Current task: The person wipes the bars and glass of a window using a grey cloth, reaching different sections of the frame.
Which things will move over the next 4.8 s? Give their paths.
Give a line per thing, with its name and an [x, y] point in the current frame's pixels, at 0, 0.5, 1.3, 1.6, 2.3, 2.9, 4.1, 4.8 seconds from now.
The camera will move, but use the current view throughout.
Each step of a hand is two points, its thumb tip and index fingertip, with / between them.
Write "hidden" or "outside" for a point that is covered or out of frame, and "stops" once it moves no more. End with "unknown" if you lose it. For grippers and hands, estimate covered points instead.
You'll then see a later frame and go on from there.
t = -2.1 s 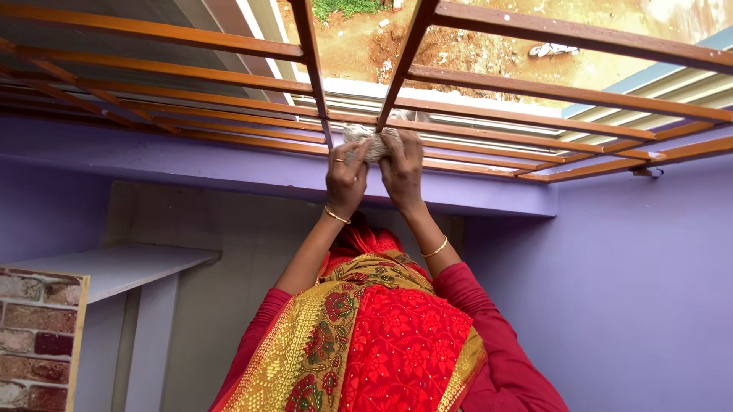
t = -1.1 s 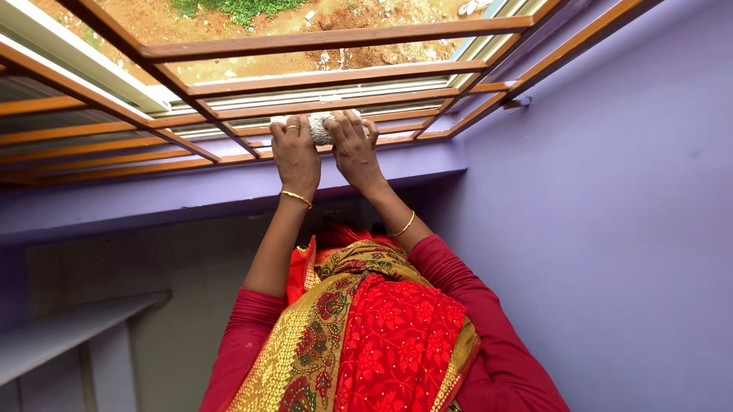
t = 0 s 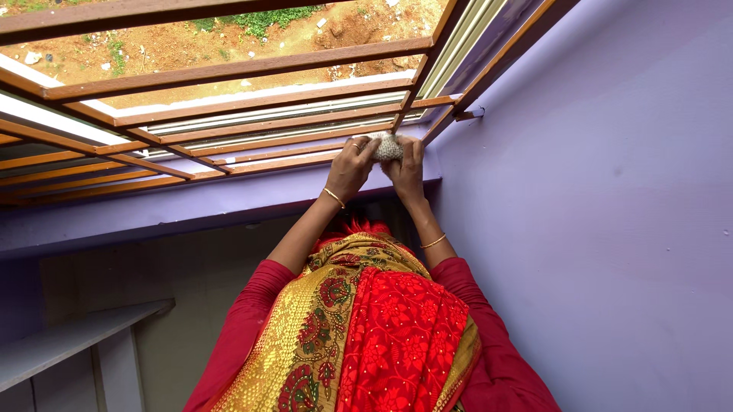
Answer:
grey knitted cloth: [386, 147] [352, 144] [190, 166] [182, 165] [285, 157] [425, 112] [474, 96] [511, 55]
left hand: [372, 157]/[378, 138] [335, 155]/[339, 138] [192, 177]/[178, 153] [180, 181]/[173, 159] [287, 161]/[287, 145] [402, 133]/[416, 117] [449, 117]/[480, 80] [463, 82]/[522, 58]
right hand: [391, 157]/[396, 140] [357, 161]/[363, 142] [199, 176]/[186, 154] [186, 175]/[180, 162] [293, 165]/[291, 143] [433, 140]/[455, 123] [462, 118]/[500, 97] [511, 72]/[544, 50]

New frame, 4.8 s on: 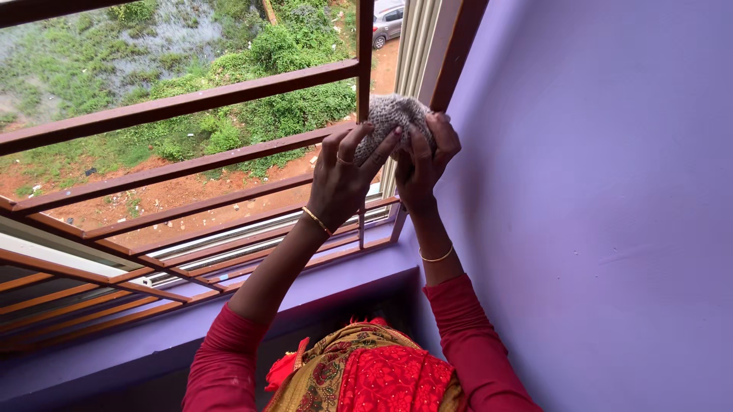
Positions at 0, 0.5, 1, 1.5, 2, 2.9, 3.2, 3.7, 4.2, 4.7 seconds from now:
grey knitted cloth: [395, 126] [433, 12] [382, 179] [379, 191] [346, 208] [153, 263] [163, 262] [260, 230] [273, 226] [92, 285]
left hand: [373, 151]/[398, 126] [378, 34]/outside [357, 204]/[377, 181] [356, 214]/[370, 195] [320, 220]/[325, 214] [141, 277]/[134, 261] [174, 276]/[156, 258] [257, 241]/[256, 217] [257, 243]/[262, 221] [81, 305]/[73, 284]
right hand: [400, 137]/[415, 119] [444, 16]/outside [378, 188]/[387, 175] [379, 203]/[383, 194] [344, 226]/[343, 210] [174, 277]/[159, 254] [176, 273]/[161, 248] [272, 240]/[270, 215] [282, 237]/[282, 211] [117, 291]/[106, 272]

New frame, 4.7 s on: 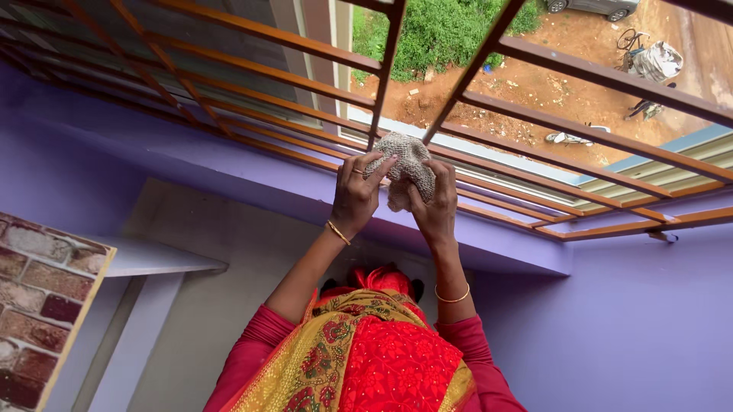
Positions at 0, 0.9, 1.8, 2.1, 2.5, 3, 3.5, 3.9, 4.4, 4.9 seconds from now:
grey knitted cloth: [403, 165] [332, 159] [268, 115] [338, 128] [378, 158] [350, 122] [259, 98] [301, 107] [393, 147] [340, 80]
left hand: [379, 177]/[397, 156] [327, 152]/[333, 131] [260, 124]/[259, 95] [319, 134]/[331, 108] [368, 157]/[386, 138] [330, 132]/[347, 111] [254, 117]/[249, 79] [294, 120]/[298, 86] [383, 153]/[401, 131] [311, 104]/[327, 69]
right hand: [413, 184]/[425, 161] [334, 160]/[336, 136] [261, 124]/[259, 89] [333, 137]/[335, 106] [387, 167]/[393, 142] [347, 131]/[358, 104] [254, 112]/[254, 73] [304, 126]/[305, 89] [401, 162]/[410, 135] [330, 104]/[346, 74]

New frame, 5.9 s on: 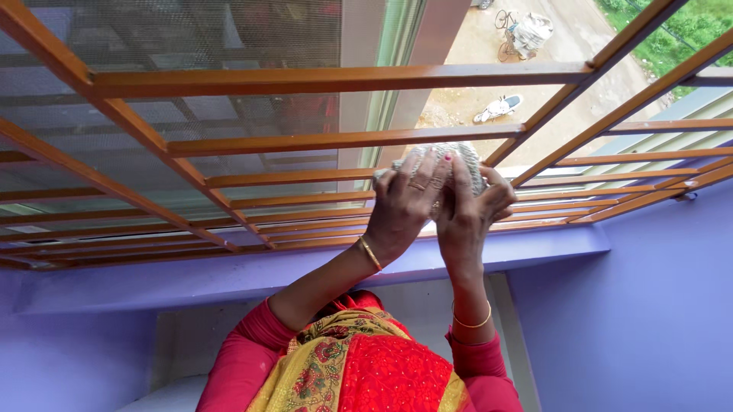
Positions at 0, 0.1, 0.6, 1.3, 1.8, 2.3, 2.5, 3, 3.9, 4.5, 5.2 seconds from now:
grey knitted cloth: [444, 169] [454, 173] [450, 146] [290, 153] [471, 138] [453, 106] [407, 90] [298, 103] [493, 105] [228, 80] [534, 47]
left hand: [430, 190]/[444, 159] [450, 192]/[463, 161] [432, 181]/[455, 150] [294, 188]/[290, 148] [460, 167]/[481, 131] [437, 148]/[467, 114] [381, 125]/[399, 79] [295, 145]/[282, 101] [467, 136]/[491, 97] [227, 84]/[211, 39] [526, 95]/[569, 56]
right hand: [444, 187]/[453, 161] [462, 187]/[471, 163] [464, 172]/[483, 140] [309, 187]/[302, 140] [471, 152]/[494, 123] [467, 133]/[486, 92] [405, 118]/[425, 68] [305, 139]/[305, 88] [500, 128]/[525, 77] [275, 86]/[261, 16] [537, 58]/[642, 7]

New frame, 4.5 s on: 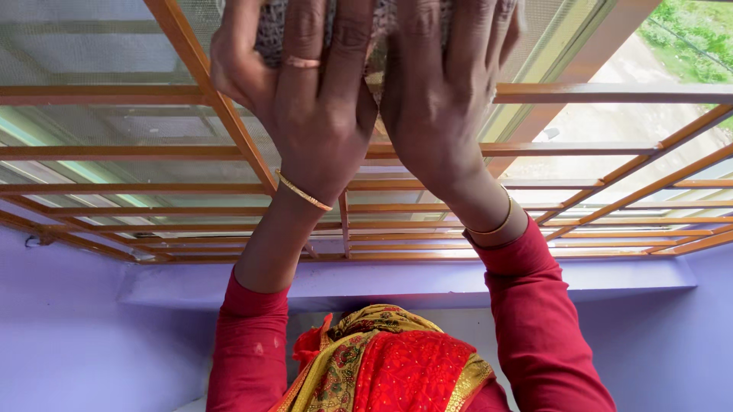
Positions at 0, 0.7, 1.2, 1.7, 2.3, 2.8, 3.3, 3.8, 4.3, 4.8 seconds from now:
grey knitted cloth: [366, 34] [675, 12] [615, 19] [350, 77] [371, 201] [284, 247] [209, 215] [194, 237] [166, 242] [135, 240]
left hand: [363, 40]/outside [651, 68]/[719, 20] [552, 68]/[616, 23] [327, 126]/[326, 64] [306, 215]/[314, 193] [248, 248]/[247, 230] [188, 236]/[187, 218] [171, 258]/[167, 242] [130, 248]/[124, 224] [119, 245]/[103, 225]
right hand: [402, 46]/outside [680, 23]/outside [596, 44]/outside [360, 110]/[346, 66] [333, 210]/[320, 195] [258, 254]/[239, 239] [221, 240]/[200, 228] [205, 255]/[185, 255] [155, 260]/[128, 238] [139, 274]/[104, 245]

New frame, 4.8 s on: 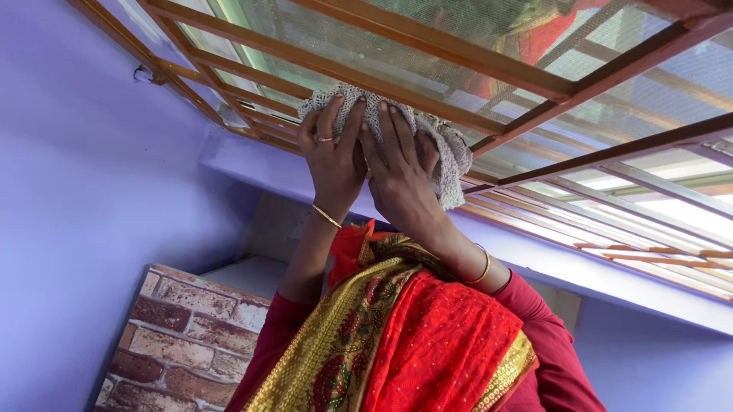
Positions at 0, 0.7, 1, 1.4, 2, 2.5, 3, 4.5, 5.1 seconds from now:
grey knitted cloth: [387, 132] [391, 142] [416, 154] [398, 168] [555, 209] [465, 169] [545, 213] [648, 244] [500, 178]
left hand: [359, 131]/[362, 104] [369, 151]/[369, 114] [391, 163]/[394, 130] [365, 165]/[364, 137] [504, 215]/[536, 194] [443, 183]/[450, 154] [507, 216]/[540, 198] [605, 258]/[645, 244] [462, 185]/[490, 169]
right hand: [378, 171]/[366, 128] [393, 157]/[378, 129] [408, 162]/[397, 137] [383, 180]/[372, 147] [535, 203]/[538, 195] [462, 201]/[456, 173] [541, 216]/[536, 207] [639, 247]/[638, 250] [514, 207]/[514, 187]

